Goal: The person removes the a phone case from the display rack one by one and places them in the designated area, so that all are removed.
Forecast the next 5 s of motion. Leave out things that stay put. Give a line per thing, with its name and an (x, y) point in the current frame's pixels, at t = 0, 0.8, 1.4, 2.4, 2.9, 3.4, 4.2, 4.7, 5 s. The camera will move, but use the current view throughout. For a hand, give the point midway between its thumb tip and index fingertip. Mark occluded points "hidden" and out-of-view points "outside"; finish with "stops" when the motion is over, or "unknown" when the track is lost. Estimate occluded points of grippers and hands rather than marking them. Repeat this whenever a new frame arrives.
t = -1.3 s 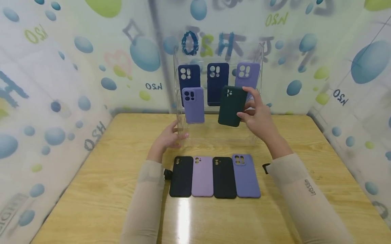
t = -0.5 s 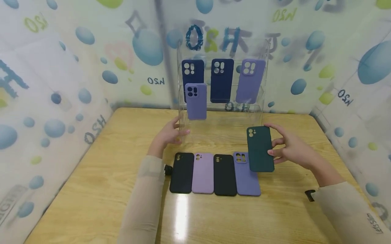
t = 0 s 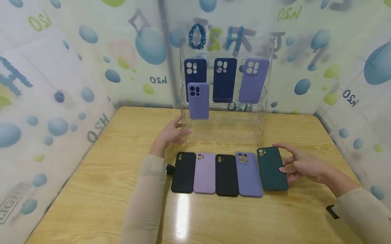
dark green phone case: (272, 168) (272, 176) (272, 177) stops
right hand: (273, 157) (273, 165) (274, 168) (256, 135) (236, 118) (226, 102) (214, 88) (201, 92) (200, 96)

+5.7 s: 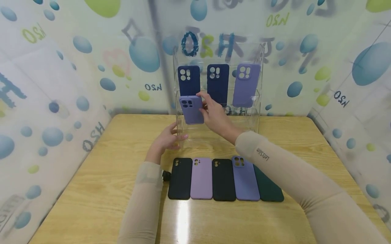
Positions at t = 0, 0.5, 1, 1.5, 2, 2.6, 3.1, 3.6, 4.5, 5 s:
purple phone case: (192, 110) (196, 103) (212, 97) (229, 104) (245, 123) (283, 125) (289, 142) (294, 165) (292, 178) (290, 179)
right hand: (195, 101) (201, 93) (218, 84) (235, 88) (252, 106) (292, 109) (298, 126) (296, 147) (293, 162) (290, 164)

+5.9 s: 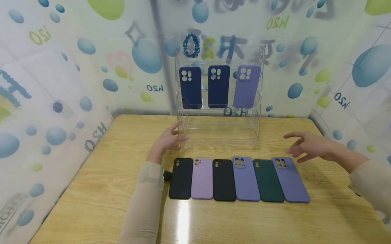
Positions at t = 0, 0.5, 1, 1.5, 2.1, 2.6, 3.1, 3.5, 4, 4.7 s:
purple phone case: (247, 87) (247, 87) (247, 87) (246, 86) (246, 89) (242, 89) (244, 87) (246, 79) (259, 66) (279, 85)
right hand: (283, 144) (276, 122) (260, 86) (250, 70) (248, 74) (245, 79) (247, 76) (251, 67) (268, 55) (290, 71)

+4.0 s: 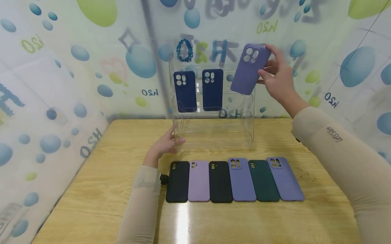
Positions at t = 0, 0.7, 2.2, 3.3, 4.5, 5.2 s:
purple phone case: (250, 69) (270, 87) (311, 177) (308, 178) (300, 184) (300, 184)
right hand: (259, 58) (280, 73) (306, 159) (308, 163) (236, 86) (219, 82)

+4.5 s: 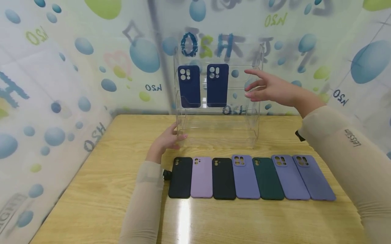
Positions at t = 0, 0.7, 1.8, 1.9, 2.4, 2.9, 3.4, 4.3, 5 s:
right hand: (242, 81) (224, 77) (219, 78) (219, 78) (224, 71) (228, 69) (225, 71) stops

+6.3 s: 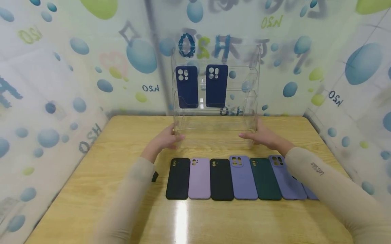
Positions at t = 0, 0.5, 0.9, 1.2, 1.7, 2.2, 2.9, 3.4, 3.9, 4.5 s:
navy blue phone case: (216, 86) (216, 86) (216, 86) (216, 86) (219, 88) (220, 91) (194, 83) (156, 128) (151, 173) (153, 177)
left hand: (178, 129) (173, 110) (207, 78) (209, 76) (208, 79) (209, 83) (177, 79) (140, 122) (140, 160) (142, 167)

